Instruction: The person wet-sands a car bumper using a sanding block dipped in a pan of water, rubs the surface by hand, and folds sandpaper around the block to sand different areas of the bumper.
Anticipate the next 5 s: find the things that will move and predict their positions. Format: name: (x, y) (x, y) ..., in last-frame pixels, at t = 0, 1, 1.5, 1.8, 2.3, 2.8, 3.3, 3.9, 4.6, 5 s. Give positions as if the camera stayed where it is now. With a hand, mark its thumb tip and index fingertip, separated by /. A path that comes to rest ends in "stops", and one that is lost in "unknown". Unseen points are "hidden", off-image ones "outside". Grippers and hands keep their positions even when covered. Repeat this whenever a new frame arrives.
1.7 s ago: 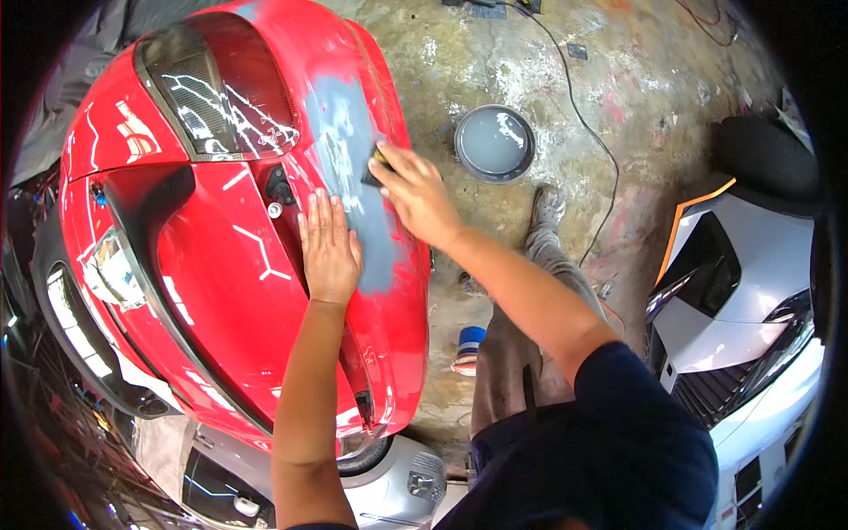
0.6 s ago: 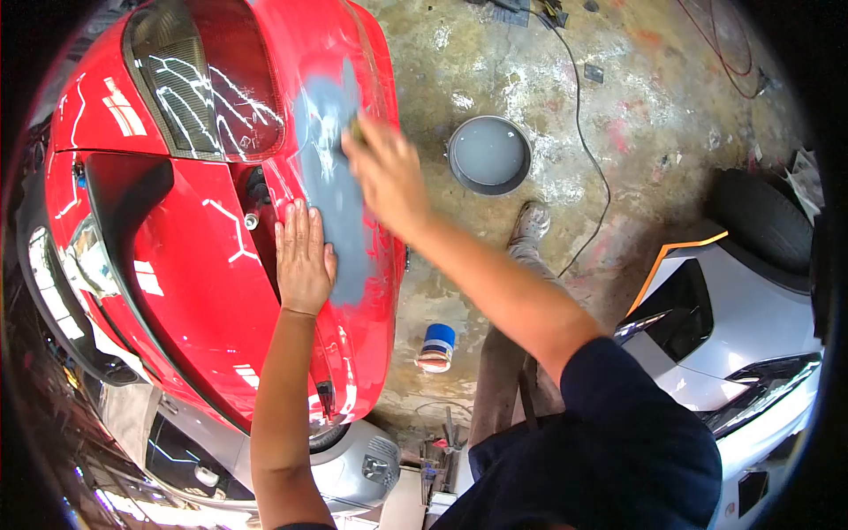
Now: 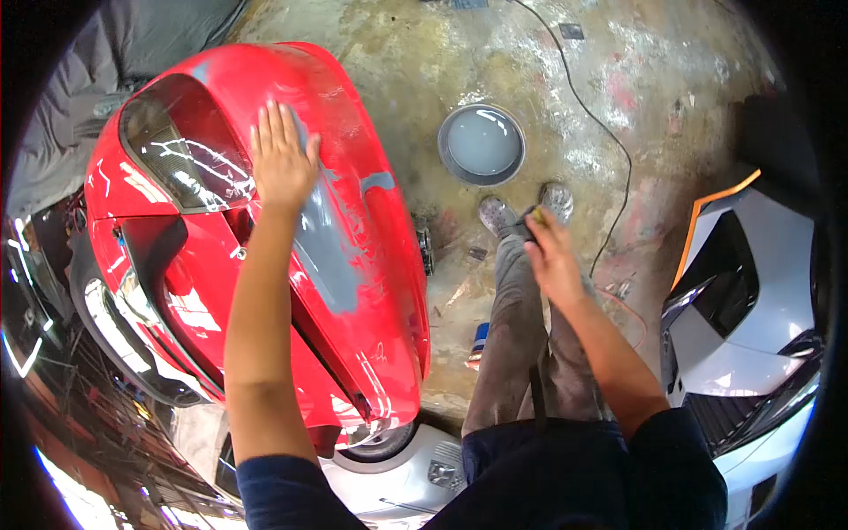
black and yellow sanding block with sandpaper: (529, 224) (537, 241) (542, 230) (535, 242) (567, 233) (581, 242) (567, 247) (573, 249) (316, 228) (287, 207)
left hand: (316, 134)/(281, 104) (458, 257)/(450, 232) (498, 158)/(494, 159) (402, 172)/(414, 184) (310, 153)/(267, 131) (338, 223)/(296, 197) (328, 217)/(283, 202) unknown
right hand: (529, 244)/(530, 219) (530, 244)/(539, 225) (539, 217)/(541, 211) (532, 227)/(535, 218) (559, 220)/(562, 200) (572, 235)/(576, 209) (556, 240)/(560, 212) (561, 240)/(565, 211) (329, 245)/(308, 220) (308, 228)/(282, 218)

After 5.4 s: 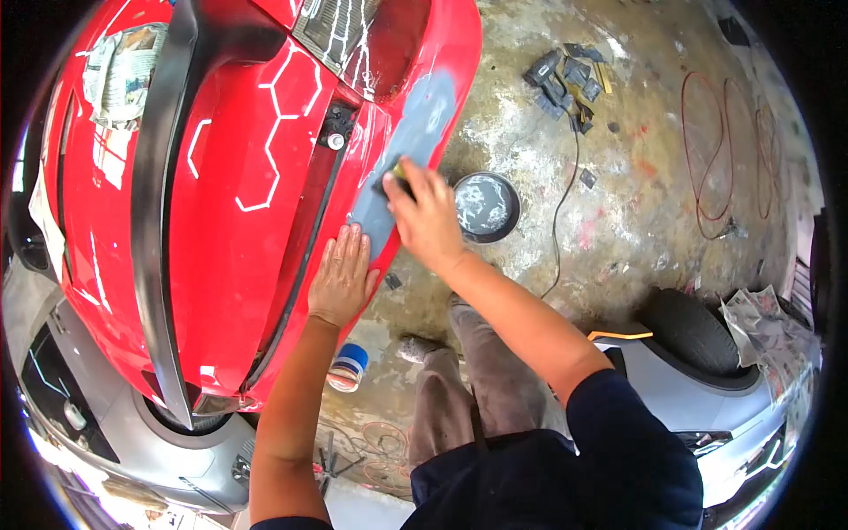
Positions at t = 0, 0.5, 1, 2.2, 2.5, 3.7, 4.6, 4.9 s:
black and yellow sanding block with sandpaper: (396, 182) (396, 177) (404, 165) (480, 368) (447, 348) (339, 273) (335, 284) (340, 277)
right hand: (404, 187)/(396, 158) (401, 199)/(394, 171) (394, 201)/(392, 174) (471, 380)/(484, 358) (439, 359)/(449, 333) (345, 282)/(336, 263) stops

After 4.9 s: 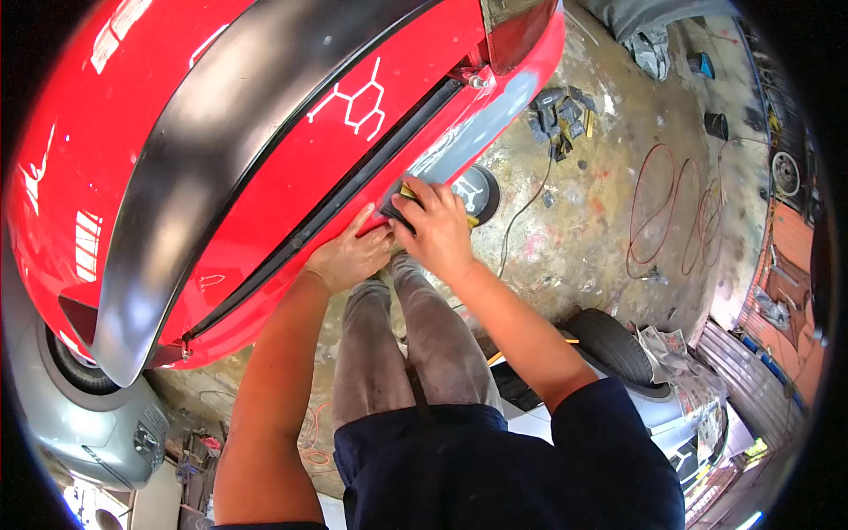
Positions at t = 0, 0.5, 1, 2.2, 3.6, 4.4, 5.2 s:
black and yellow sanding block with sandpaper: (400, 205) (474, 129) (419, 189) (455, 148) (430, 176) (435, 167) (401, 206)
right hand: (405, 214)/(407, 192) (456, 152)/(461, 132) (424, 196)/(427, 174) (451, 154)/(457, 134) (416, 194)/(427, 174) (426, 187)/(434, 167) (411, 218)/(406, 198)

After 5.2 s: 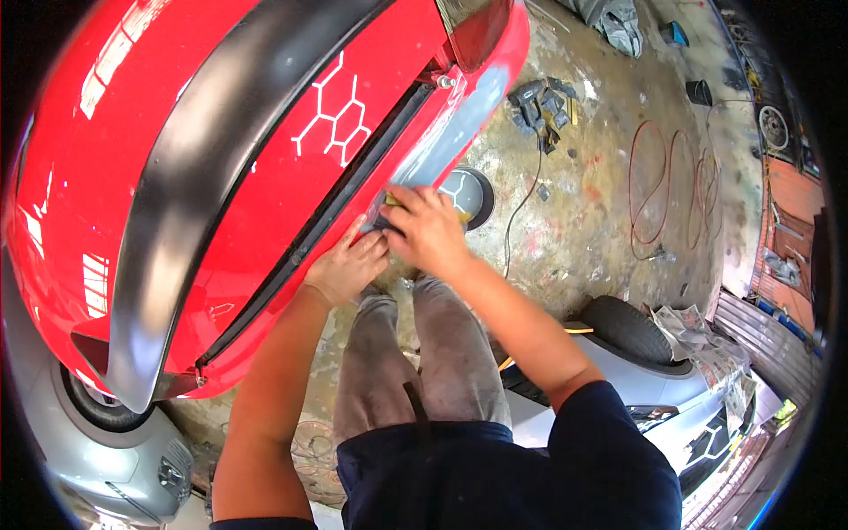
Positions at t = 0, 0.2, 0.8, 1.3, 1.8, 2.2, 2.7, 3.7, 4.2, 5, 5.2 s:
black and yellow sanding block with sandpaper: (390, 212) (457, 126) (540, 229) (500, 220) (454, 225) (474, 213) (518, 172) (395, 215) (406, 202) (430, 167) (436, 155)
left hand: (376, 269)/(380, 250) (387, 270)/(389, 233) (474, 162)/(443, 129) (494, 195)/(486, 175) (441, 213)/(437, 218) (490, 168)/(494, 173) (460, 162)/(445, 123) (374, 250)/(366, 245) (376, 251)/(367, 243) (377, 253)/(371, 235) (376, 252)/(378, 219)
right hand: (401, 222)/(393, 203) (450, 140)/(453, 120) (535, 237)/(538, 219) (491, 206)/(491, 203) (452, 202)/(448, 208) (470, 194)/(464, 200) (508, 174)/(512, 151) (400, 219)/(407, 190) (404, 221)/(400, 190) (434, 175)/(434, 145) (434, 167)/(442, 139)

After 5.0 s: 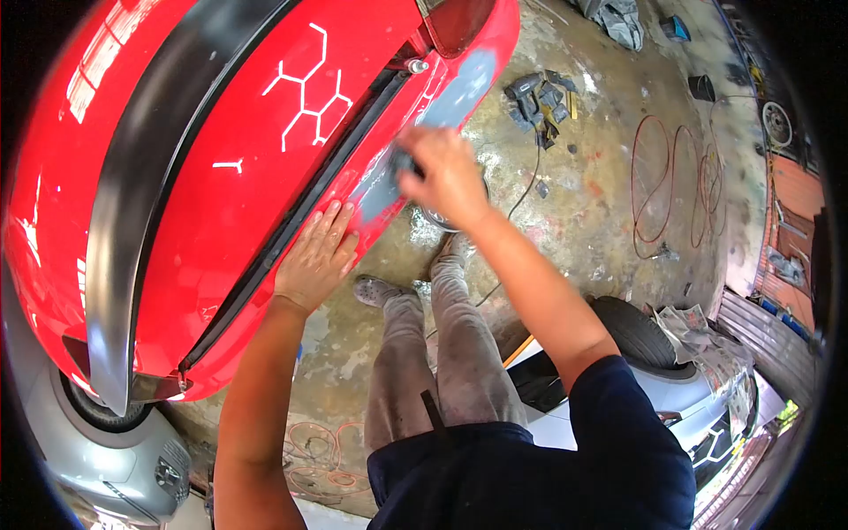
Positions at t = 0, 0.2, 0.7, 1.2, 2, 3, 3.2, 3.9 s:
black and yellow sanding block with sandpaper: (405, 160) (411, 148) (447, 103) (424, 131) (467, 103) (476, 68) (482, 55) (482, 53)
left hand: (353, 256)/(346, 236) (352, 255)/(353, 219) (352, 253)/(352, 215) (352, 255)/(351, 216) (425, 161)/(423, 109) unknown
right hand: (410, 169)/(408, 136) (409, 161)/(417, 130) (431, 114)/(449, 95) (414, 139)/(429, 116) (455, 111)/(468, 93) (474, 74)/(476, 60) (479, 66)/(481, 51) (483, 68)/(483, 53)

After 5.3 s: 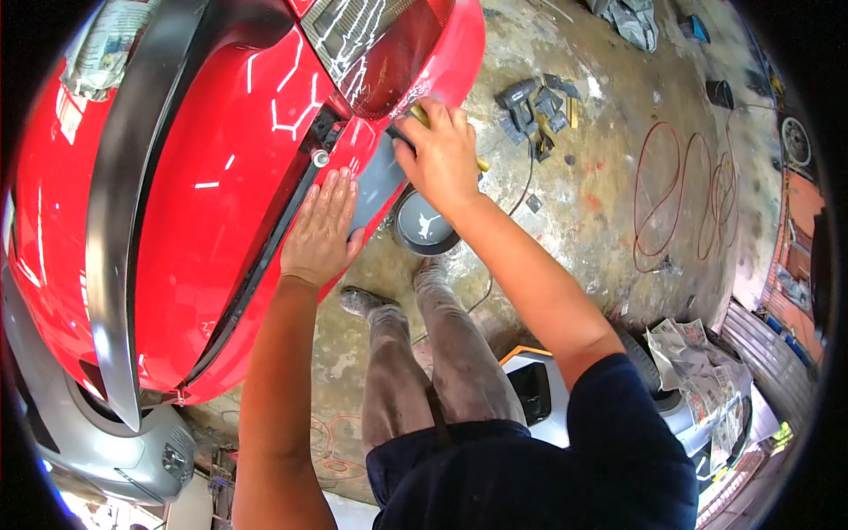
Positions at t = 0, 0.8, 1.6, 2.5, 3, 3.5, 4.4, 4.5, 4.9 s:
black and yellow sanding block with sandpaper: (407, 127) (416, 120) (405, 134) (507, 245) (516, 264) (540, 269) (480, 315) (469, 317) (435, 331)
right hand: (411, 130)/(407, 112) (415, 126)/(418, 106) (402, 139)/(407, 119) (497, 252)/(506, 232) (509, 273)/(518, 253) (532, 277)/(544, 258) (470, 323)/(485, 303) (459, 325)/(473, 305) (424, 341)/(439, 316)

